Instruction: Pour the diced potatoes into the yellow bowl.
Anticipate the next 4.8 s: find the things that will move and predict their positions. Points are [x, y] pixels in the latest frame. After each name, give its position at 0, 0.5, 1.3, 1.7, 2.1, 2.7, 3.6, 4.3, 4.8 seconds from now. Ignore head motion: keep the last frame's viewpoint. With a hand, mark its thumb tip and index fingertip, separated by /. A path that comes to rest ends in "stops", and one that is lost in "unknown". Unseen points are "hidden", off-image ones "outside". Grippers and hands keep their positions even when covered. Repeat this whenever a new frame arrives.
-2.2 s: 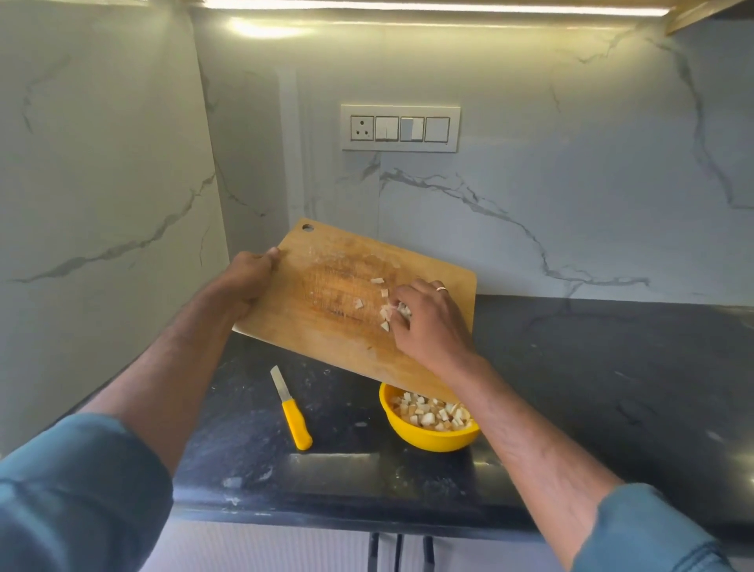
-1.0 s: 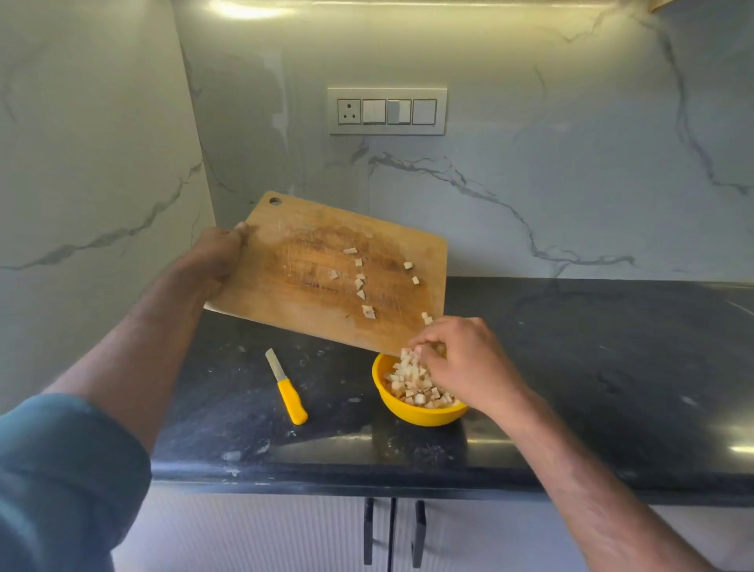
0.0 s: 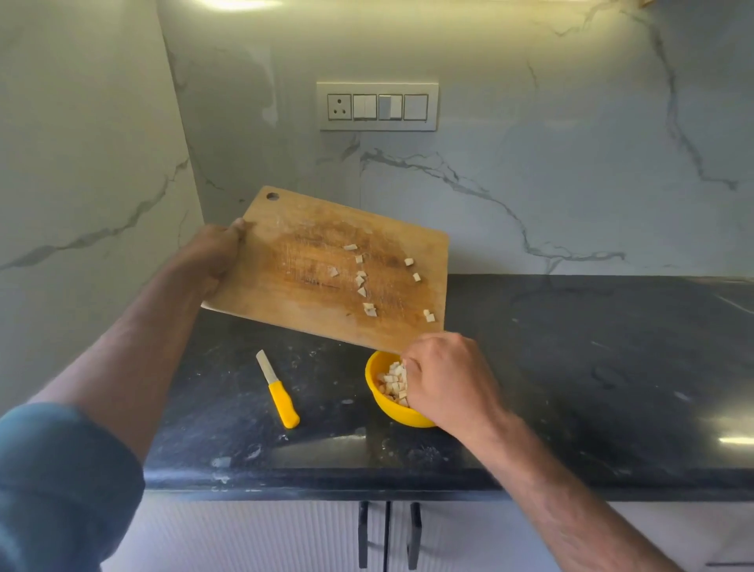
wooden cutting board: [331, 270] [337, 279] [321, 278] [332, 279] [350, 275] [335, 279] [333, 277] [326, 280] [342, 295]
yellow bowl: [403, 392] [403, 392] [403, 392] [403, 392] [403, 392] [403, 392] [403, 392] [420, 389] [477, 372]
left hand: [241, 216]/[246, 243] [249, 222]/[252, 248] [230, 229]/[234, 255] [243, 226]/[250, 252] [261, 223]/[269, 252] [248, 230]/[258, 253] [240, 230]/[246, 254] [228, 248]/[236, 273] [247, 266]/[249, 289]
right hand: [415, 357]/[410, 369] [410, 268]/[401, 261] [400, 374]/[402, 369] [399, 299]/[389, 294] [373, 259]/[354, 247] [377, 314]/[384, 330] [441, 353]/[412, 348] [452, 353]/[447, 343] [514, 348]/[501, 351]

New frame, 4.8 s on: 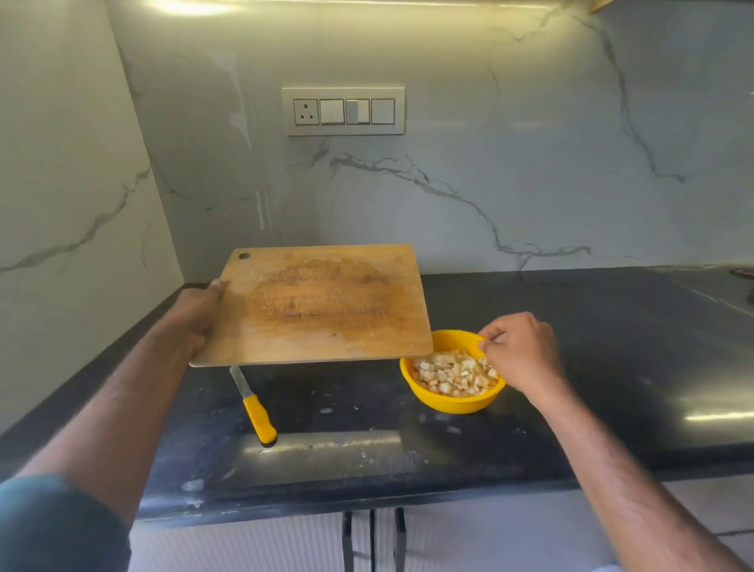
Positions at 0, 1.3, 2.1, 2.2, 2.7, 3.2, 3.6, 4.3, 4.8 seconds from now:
wooden cutting board: [316, 303] [358, 350] [362, 355] stops
yellow bowl: [454, 373] [512, 349] [512, 349] [512, 349] [512, 349] [512, 349] [512, 349] [480, 322] [470, 311]
yellow-handled knife: [252, 405] [259, 406] [312, 420] [333, 408] [339, 414] [355, 381] [395, 347] [401, 350] [401, 350]
left hand: [217, 277]/[220, 301] [268, 327]/[266, 348] [268, 342]/[268, 353] [269, 341]/[268, 353] [267, 341]/[264, 350] [264, 340]/[263, 350] [275, 344]/[267, 343] [265, 345]/[270, 342] [266, 337]/[263, 358]
right hand: [489, 347]/[476, 351] [264, 426]/[282, 419] [363, 409]/[355, 405] [380, 397]/[374, 393] [369, 422]/[365, 403] [391, 389]/[382, 375] [403, 358]/[410, 345] [476, 347]/[470, 329] [478, 340]/[481, 325]

